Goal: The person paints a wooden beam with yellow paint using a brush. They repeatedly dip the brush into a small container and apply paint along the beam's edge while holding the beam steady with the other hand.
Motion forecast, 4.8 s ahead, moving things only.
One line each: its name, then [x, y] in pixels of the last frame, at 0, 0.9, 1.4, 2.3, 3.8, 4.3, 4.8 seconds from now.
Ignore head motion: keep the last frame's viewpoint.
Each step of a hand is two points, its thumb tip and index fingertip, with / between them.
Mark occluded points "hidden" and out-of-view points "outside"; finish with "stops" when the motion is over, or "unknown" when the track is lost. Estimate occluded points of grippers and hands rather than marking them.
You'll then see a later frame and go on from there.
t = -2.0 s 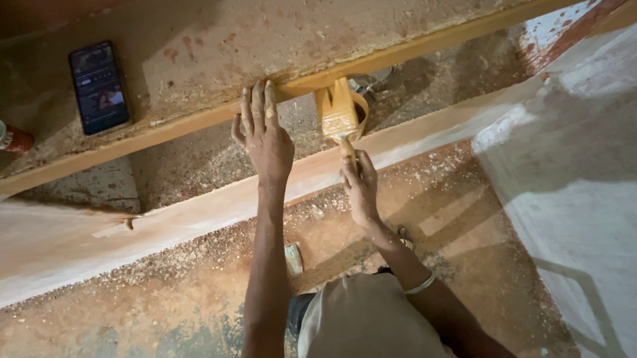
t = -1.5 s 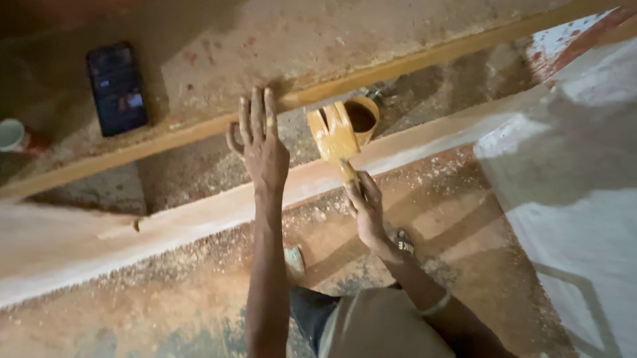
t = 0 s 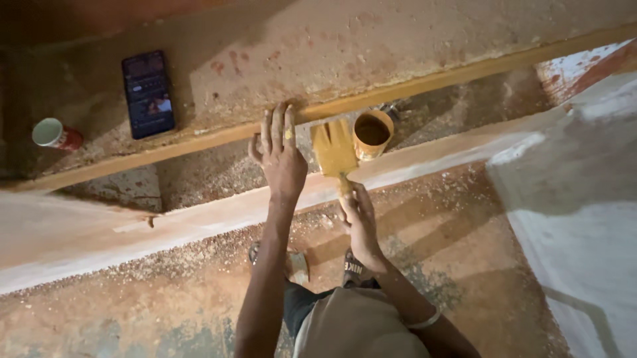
wide yellow paintbrush: [335, 156] [338, 149] [339, 148] [337, 147] [341, 132] [355, 135] [363, 143]
right hand: [345, 192]/[341, 184] [347, 189]/[343, 175] [347, 187]/[342, 177] [347, 189]/[343, 177] [351, 171]/[345, 164] [363, 169]/[358, 164] [370, 176]/[364, 168]

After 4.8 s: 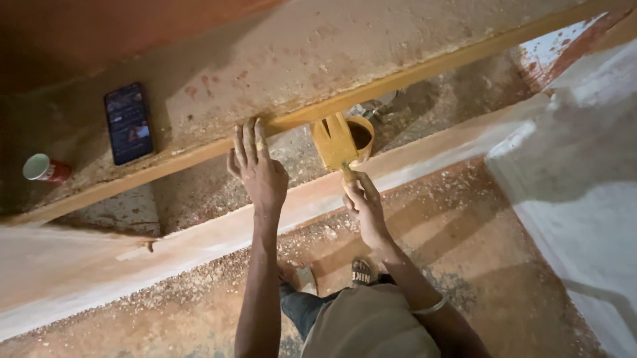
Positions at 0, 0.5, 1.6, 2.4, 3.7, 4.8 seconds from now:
wide yellow paintbrush: [337, 149] [333, 149] [311, 145] [306, 150] [322, 151] [381, 159]
black smartphone: [128, 123] [128, 123] [128, 123] [128, 123] [128, 123] [105, 133]
left hand: [264, 166]/[253, 121] [264, 164]/[254, 119] [265, 165]/[255, 120] [264, 167]/[255, 121] [264, 165]/[255, 120] [114, 152]/[60, 150]
right hand: [348, 180]/[342, 173] [344, 181]/[339, 171] [328, 181]/[324, 170] [326, 186]/[322, 172] [338, 184]/[332, 174] [381, 193]/[382, 185]

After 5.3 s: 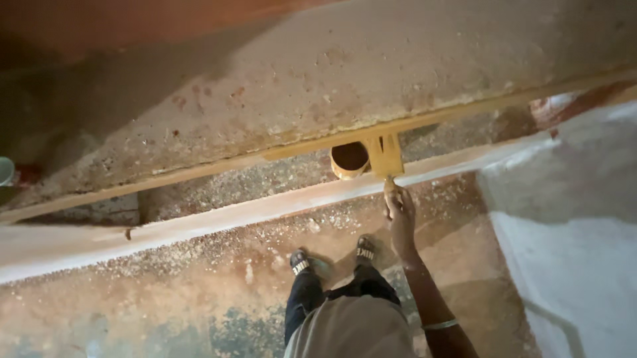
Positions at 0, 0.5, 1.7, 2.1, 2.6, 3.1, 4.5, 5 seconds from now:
wide yellow paintbrush: [385, 161] [399, 169] hidden [378, 166] [384, 167] [390, 162] stops
left hand: [128, 173]/[75, 168] [223, 180]/[191, 172] [345, 171]/[340, 171] [348, 167]/[341, 171] [345, 169]/[340, 170] [344, 170]/[336, 168] [360, 181]/[342, 161] [361, 180]/[341, 159]
right hand: [389, 194]/[387, 194] [408, 197]/[405, 191] [353, 149]/[348, 140] [385, 157]/[388, 153] [406, 159]/[405, 154] [413, 160]/[411, 158] [414, 181]/[407, 163] [416, 170]/[409, 166]

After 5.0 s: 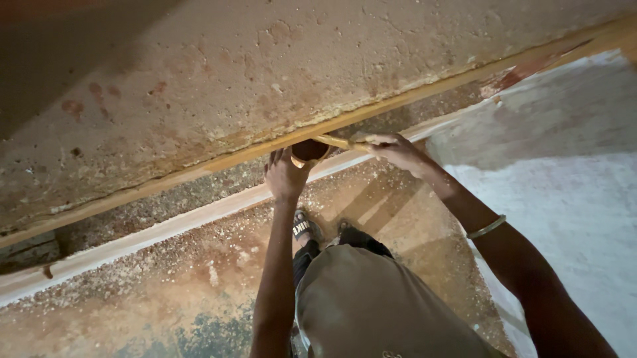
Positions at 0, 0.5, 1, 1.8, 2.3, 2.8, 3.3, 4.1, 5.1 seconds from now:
wide yellow paintbrush: [340, 143] [331, 137] [342, 142] [342, 143] [336, 144] [327, 129] [352, 156] [259, 155] [251, 143]
left hand: [314, 162]/[290, 142] [315, 160]/[293, 144] [314, 160]/[292, 142] [314, 162]/[292, 145] [316, 161]/[294, 140] [313, 149]/[284, 121] [296, 162]/[277, 141] [203, 167]/[190, 119] [195, 158]/[179, 123]
right hand: [369, 146]/[361, 142] [359, 146]/[352, 132] [371, 151]/[364, 139] [372, 158]/[369, 143] [372, 164]/[360, 147] [369, 158]/[353, 143] [367, 191]/[368, 193] [276, 198]/[269, 195] [266, 187]/[259, 186]

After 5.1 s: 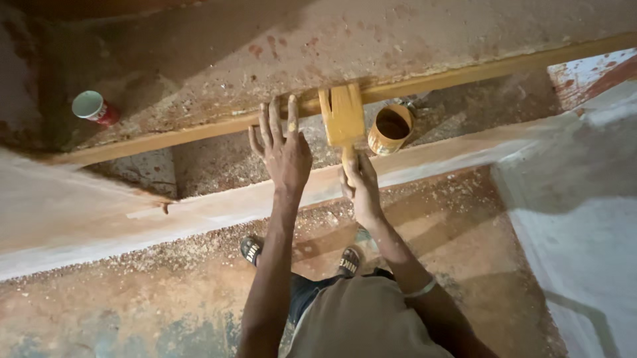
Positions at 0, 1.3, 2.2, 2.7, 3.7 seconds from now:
wide yellow paintbrush: [343, 123] [340, 140] [361, 131] [353, 133] [339, 135]
left hand: [294, 136]/[291, 101] [287, 134]/[291, 95] [285, 134]/[287, 96] [282, 135]/[281, 96] [276, 138]/[286, 97]
right hand: [350, 163]/[343, 163] [351, 174]/[342, 175] [367, 169]/[358, 165] [362, 172]/[352, 170] [347, 174]/[339, 175]

